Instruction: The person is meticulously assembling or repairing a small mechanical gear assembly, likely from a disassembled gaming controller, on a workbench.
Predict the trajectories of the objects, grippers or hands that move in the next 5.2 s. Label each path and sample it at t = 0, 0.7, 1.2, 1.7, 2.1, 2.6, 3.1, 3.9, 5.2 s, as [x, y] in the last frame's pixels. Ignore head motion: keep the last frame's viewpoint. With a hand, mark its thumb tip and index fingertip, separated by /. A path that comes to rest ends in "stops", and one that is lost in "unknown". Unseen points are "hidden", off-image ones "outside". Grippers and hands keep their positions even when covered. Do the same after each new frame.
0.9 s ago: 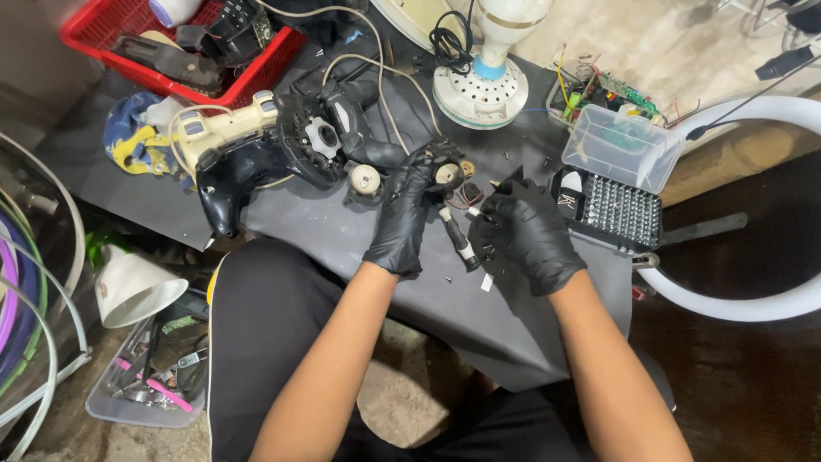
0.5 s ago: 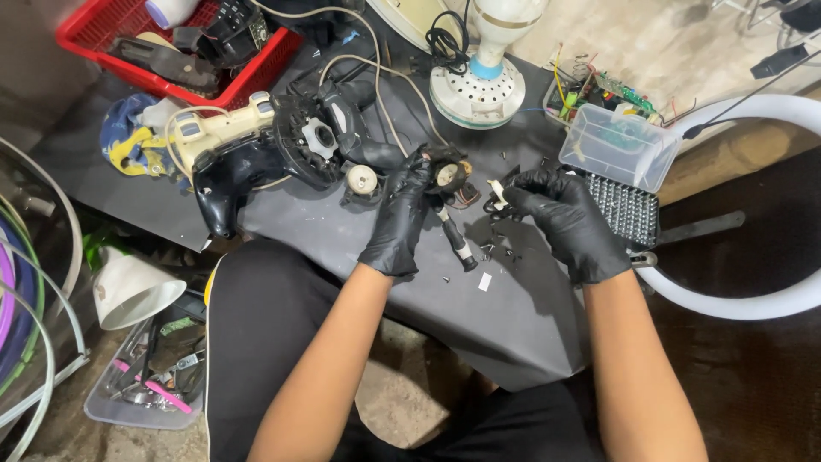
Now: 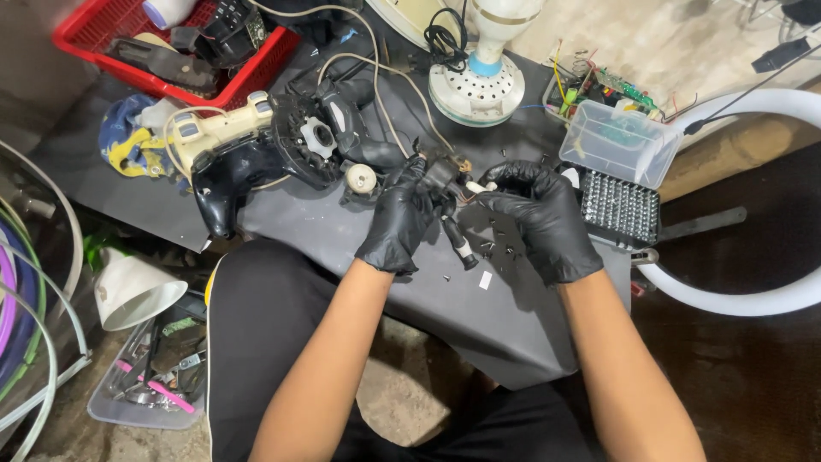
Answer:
small black gear assembly with cream wheel: [441, 173] [443, 176] [448, 176] [460, 188] [455, 183] [450, 177] [450, 180] [457, 187] [457, 188]
black plate with cream shaft: [485, 187] [478, 194] [477, 183] [477, 184] [477, 183] [474, 180] [476, 183] [505, 180] [505, 180]
small black plastic bracket: [486, 246] [486, 246] [486, 246] [486, 246] [486, 246] [486, 246] [486, 246] [486, 243] [476, 221]
left hand: [425, 152]/[434, 155] [430, 147]/[432, 148] [433, 148]/[445, 139] [461, 167]/[469, 151] [450, 179]/[461, 147] [452, 176]/[448, 148] [449, 175]/[451, 142] [452, 184]/[459, 154] [469, 201]/[461, 162]
right hand: [472, 200]/[486, 174] [450, 208]/[472, 185] [459, 192]/[475, 180] [469, 182]/[480, 172] [489, 175]/[490, 166] [482, 182]/[487, 161] [481, 185]/[488, 166] [480, 249]/[476, 237] [456, 253]/[462, 214]

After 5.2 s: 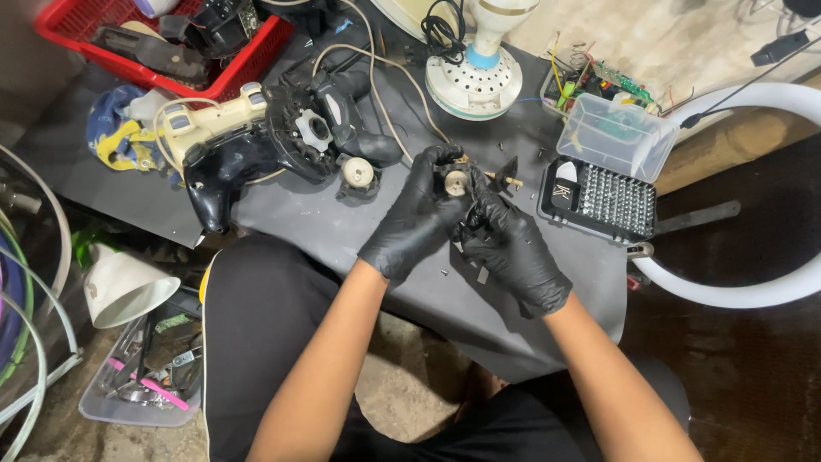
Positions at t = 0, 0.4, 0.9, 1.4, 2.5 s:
small black gear assembly with cream wheel: [455, 182] [465, 183] [462, 184] [468, 192] [471, 192]
small black plastic bracket: [475, 216] [484, 215] [518, 191] [492, 195] [494, 193]
left hand: [467, 196]/[460, 156] [474, 204]/[475, 160] [459, 200]/[468, 155] [464, 221]/[482, 161] [476, 212]/[487, 164]
right hand: [454, 248]/[460, 209] [460, 232]/[464, 185] [487, 202]/[503, 181] [475, 197]/[485, 193] [474, 193]/[490, 184]

